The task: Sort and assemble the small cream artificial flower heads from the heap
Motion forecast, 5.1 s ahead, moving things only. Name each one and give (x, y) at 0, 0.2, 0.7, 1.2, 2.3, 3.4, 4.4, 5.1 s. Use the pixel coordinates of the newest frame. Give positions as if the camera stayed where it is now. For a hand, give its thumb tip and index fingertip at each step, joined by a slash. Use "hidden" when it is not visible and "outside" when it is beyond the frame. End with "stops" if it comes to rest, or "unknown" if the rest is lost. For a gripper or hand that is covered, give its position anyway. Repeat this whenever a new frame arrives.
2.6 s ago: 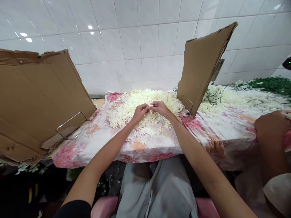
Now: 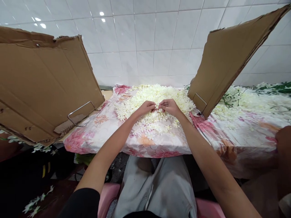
left hand: (158, 107)/(156, 110) (159, 106)/(157, 109) (161, 110)/(152, 111) (156, 110)/(153, 112) (158, 110)/(152, 112) (162, 112)/(155, 111) (157, 109)/(157, 108) (160, 102)/(157, 103)

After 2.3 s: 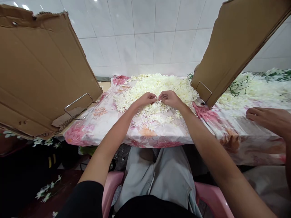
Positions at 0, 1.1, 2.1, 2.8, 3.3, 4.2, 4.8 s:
small cream artificial flower head: (158, 99) (158, 99) (158, 97) (158, 93) stops
left hand: (160, 101)/(153, 103) (164, 103)/(156, 102) (158, 99)/(158, 98) (161, 91)/(158, 94) (162, 92)/(159, 94) (161, 92)/(158, 94) (164, 91)/(159, 94)
right hand: (161, 100)/(159, 100) (162, 101)/(159, 100) (161, 98)/(160, 98) (158, 92)/(158, 93) (159, 92)/(160, 93) (160, 90)/(161, 94) (158, 92)/(161, 94)

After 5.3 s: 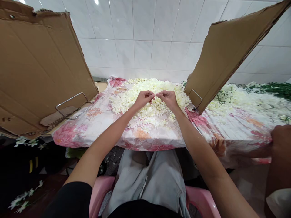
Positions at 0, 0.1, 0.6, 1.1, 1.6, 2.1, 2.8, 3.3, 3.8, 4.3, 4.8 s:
small cream artificial flower head: (156, 95) (156, 95) (155, 95) (155, 95) (156, 96) (161, 93) (154, 97) stops

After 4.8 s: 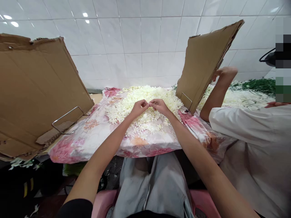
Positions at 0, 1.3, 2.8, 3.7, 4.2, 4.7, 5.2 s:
left hand: (152, 105)/(147, 107) (152, 106)/(146, 107) (150, 105)/(145, 108) (149, 105)/(145, 107) (150, 104)/(147, 104) (151, 104)/(148, 104) (144, 103)/(144, 104)

